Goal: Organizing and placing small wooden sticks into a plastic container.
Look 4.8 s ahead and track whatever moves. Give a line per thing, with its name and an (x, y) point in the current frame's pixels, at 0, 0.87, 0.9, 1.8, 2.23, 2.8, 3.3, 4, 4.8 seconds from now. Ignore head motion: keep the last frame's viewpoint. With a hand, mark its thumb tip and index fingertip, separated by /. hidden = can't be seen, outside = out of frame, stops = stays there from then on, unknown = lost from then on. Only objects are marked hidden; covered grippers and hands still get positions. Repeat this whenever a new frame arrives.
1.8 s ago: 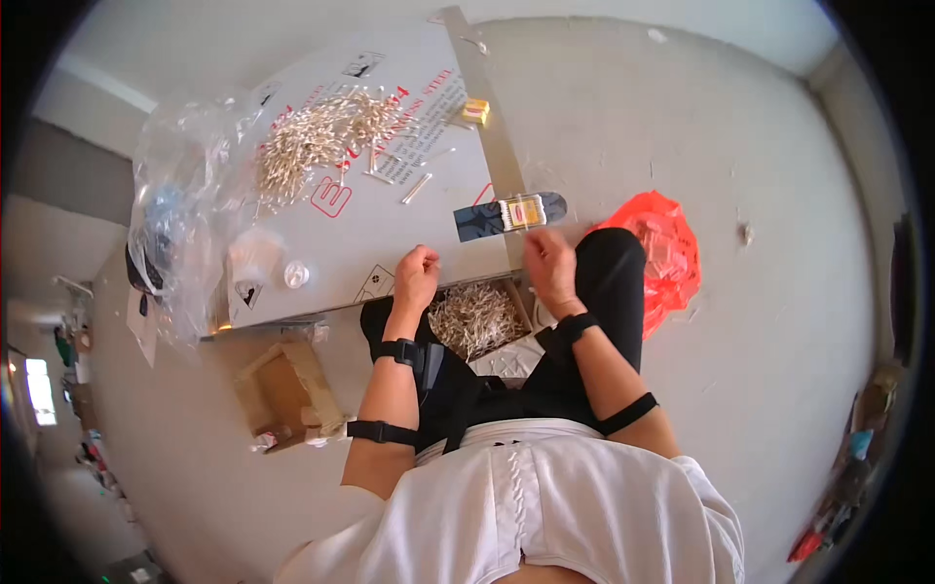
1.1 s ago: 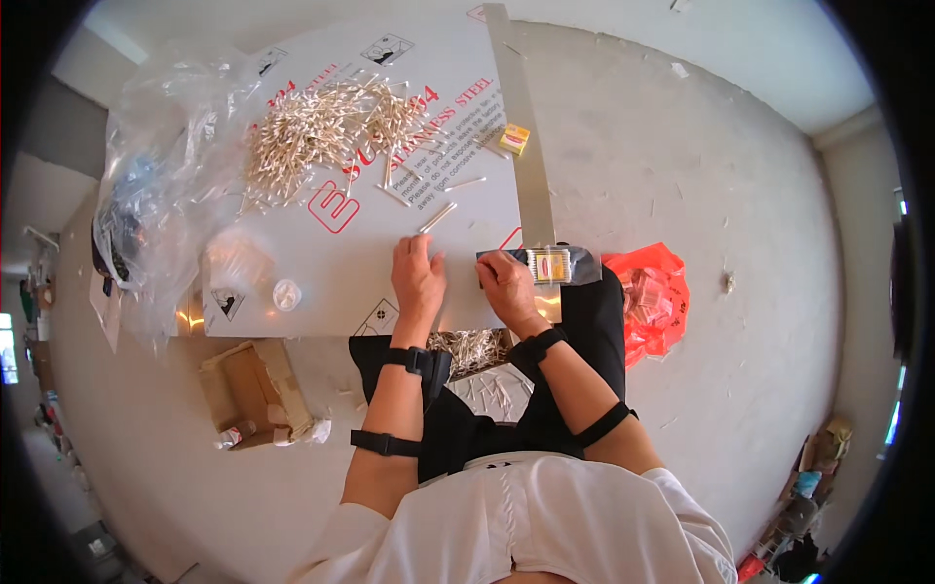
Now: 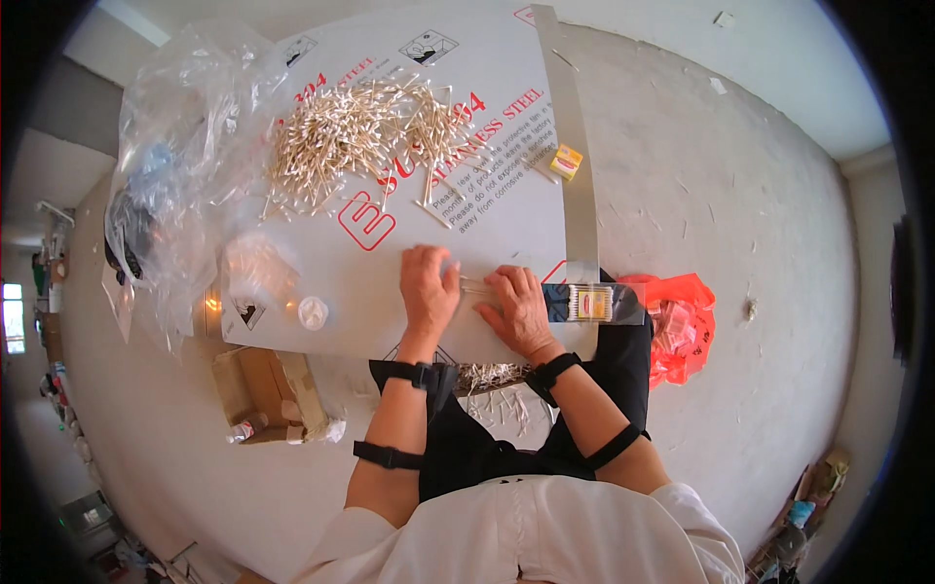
left hand: (456, 266)/(445, 254) (456, 261)/(449, 254) (452, 257)/(442, 250) (396, 168)/(389, 146) (437, 194)/(439, 186) (436, 223)/(445, 202) (455, 242)/(452, 234) (454, 231)/(455, 224) (477, 239)/(474, 232)

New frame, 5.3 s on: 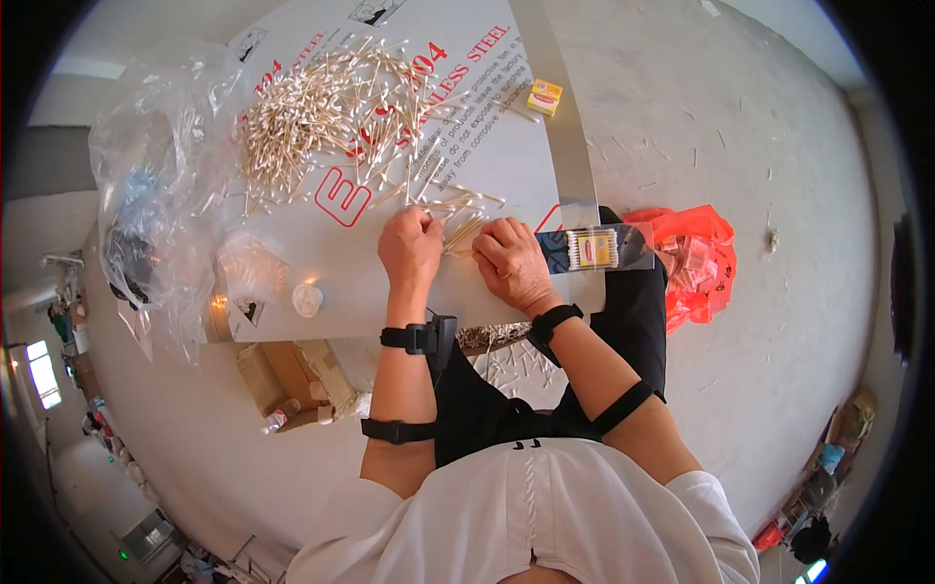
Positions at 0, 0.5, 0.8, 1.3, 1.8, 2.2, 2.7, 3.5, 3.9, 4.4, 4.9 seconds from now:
bunch of cotton swabs: (462, 237) (466, 238) (479, 231) (475, 211) (479, 234) (481, 235) (494, 229) (489, 235) (486, 236) (492, 245) (496, 243)
left hand: (439, 219)/(423, 224) (452, 193)/(451, 165) (471, 227)/(456, 186) (492, 245)/(461, 207) (501, 258)/(486, 218) (498, 253)/(472, 212) (522, 259)/(492, 207) (442, 229)/(420, 200) (454, 223)/(437, 203) (471, 235)/(470, 230) (493, 246)/(478, 213)
right hand: (484, 256)/(483, 250) (482, 253)/(483, 248) (496, 241)/(499, 219) (489, 207)/(491, 179) (499, 180)/(501, 179) (489, 211)/(493, 214) (528, 204)/(521, 200) (530, 213)/(526, 190) (511, 218)/(515, 191) (506, 192)/(507, 189) (501, 218)/(499, 219)

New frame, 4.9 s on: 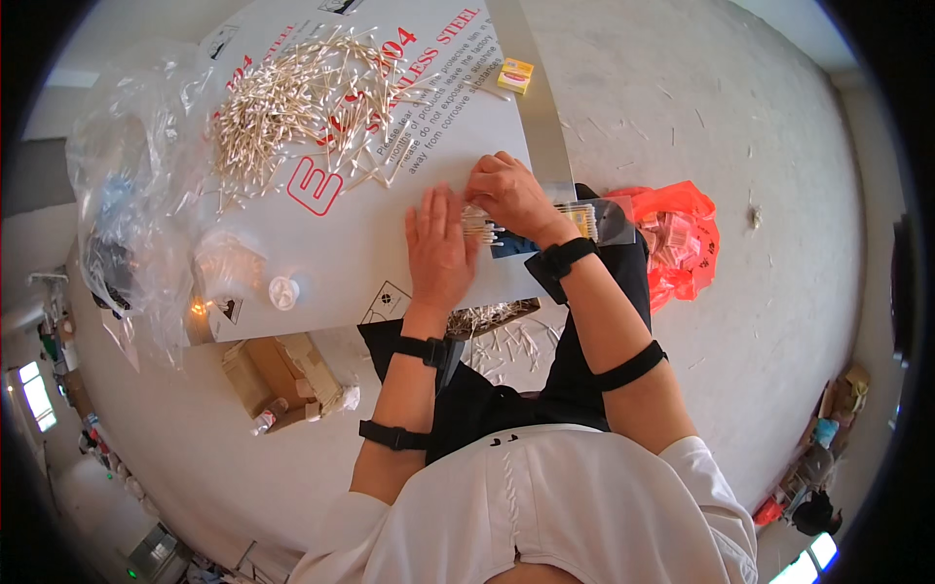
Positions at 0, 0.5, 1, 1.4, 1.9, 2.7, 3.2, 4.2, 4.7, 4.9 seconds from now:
left hand: (468, 228)/(452, 195) (484, 241)/(459, 194) (483, 232)/(448, 187) (489, 236)/(458, 186) (499, 251)/(472, 202) (504, 236)/(469, 186) (508, 249)/(470, 197) (487, 231)/(455, 190) (449, 210)/(433, 180) (487, 233)/(458, 191)
right hand: (475, 199)/(473, 200) (469, 195)/(474, 187) (486, 184)/(480, 174) (500, 189)/(503, 190) (489, 141)/(489, 136) (485, 170)/(487, 165) (486, 192)/(492, 193) (516, 205)/(512, 182) (500, 198)/(497, 175) (519, 194)/(510, 172)

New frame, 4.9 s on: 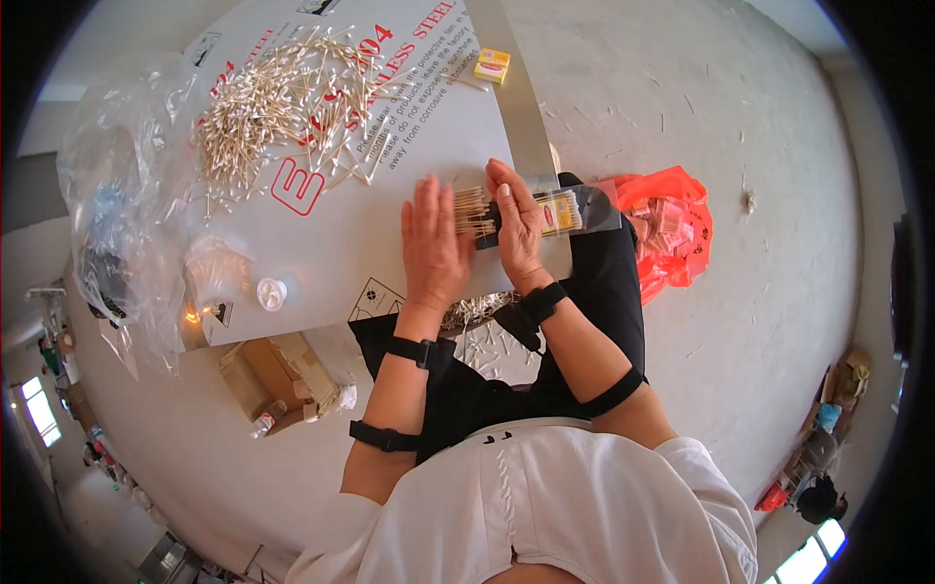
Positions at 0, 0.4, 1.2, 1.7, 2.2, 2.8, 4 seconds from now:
left hand: (470, 226)/(438, 184) (491, 249)/(460, 196) (414, 202)/(406, 169) (462, 239)/(424, 196) (435, 213)/(399, 178) (394, 223)/(379, 193) (492, 254)/(456, 197)
right hand: (500, 184)/(491, 163) (505, 197)/(496, 178) (492, 188)/(488, 163) (526, 186)/(511, 167) (505, 196)/(498, 173) (503, 196)/(498, 174) (511, 244)/(508, 235)

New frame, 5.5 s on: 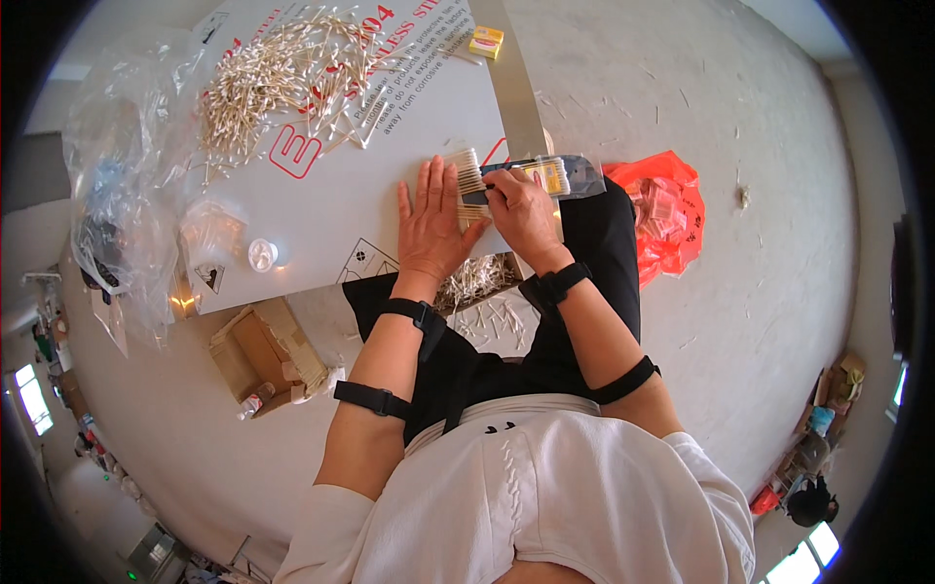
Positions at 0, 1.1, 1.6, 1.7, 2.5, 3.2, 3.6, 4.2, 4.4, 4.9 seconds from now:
right hand: (490, 190)/(486, 182) (484, 192)/(478, 188) (483, 180)/(477, 171) (483, 179)/(475, 170) (479, 180)/(476, 178) (487, 221)/(482, 183) (488, 206)/(489, 171) (499, 193)/(497, 178) (506, 180)/(497, 169) (515, 171)/(499, 153)

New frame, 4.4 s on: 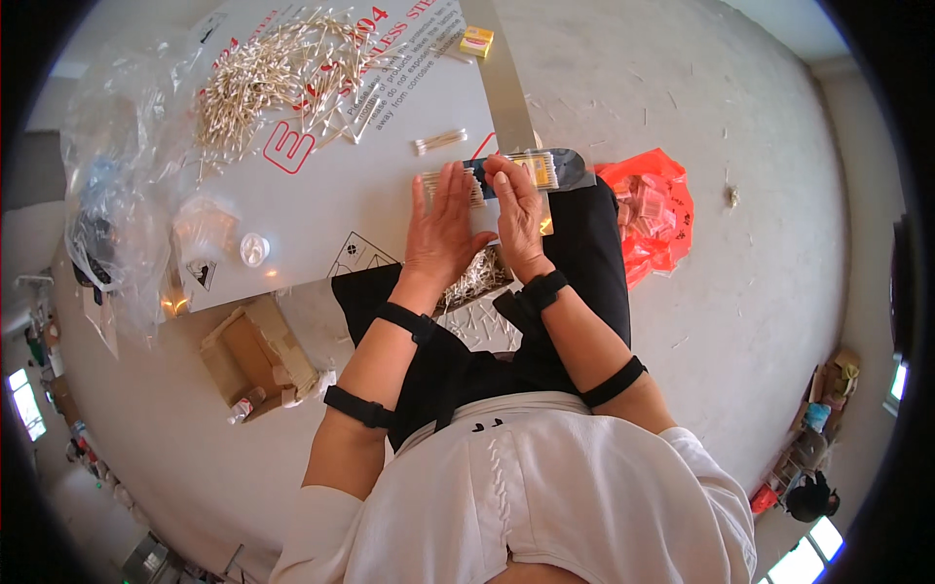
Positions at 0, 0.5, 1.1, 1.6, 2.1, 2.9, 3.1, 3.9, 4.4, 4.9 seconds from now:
single cotton swab: hidden hidden hidden hidden hidden hidden hidden hidden (454, 191) (438, 275)
left hand: (489, 234)/(464, 175) (423, 193)/(400, 163) (476, 231)/(464, 182) (413, 185)/(401, 156) (417, 169)/(417, 146) (402, 194)/(401, 178) (411, 199)/(406, 180) (417, 197)/(412, 183) (408, 196)/(407, 186) (439, 280)/(430, 274)
right hand: (496, 174)/(486, 164) (505, 164)/(489, 148) (513, 169)/(495, 153) (497, 163)/(485, 144) (488, 155)/(478, 141) (494, 196)/(498, 190) (479, 179)/(483, 176) (476, 179)/(477, 173) (466, 191)/(467, 186) (437, 267)/(434, 263)

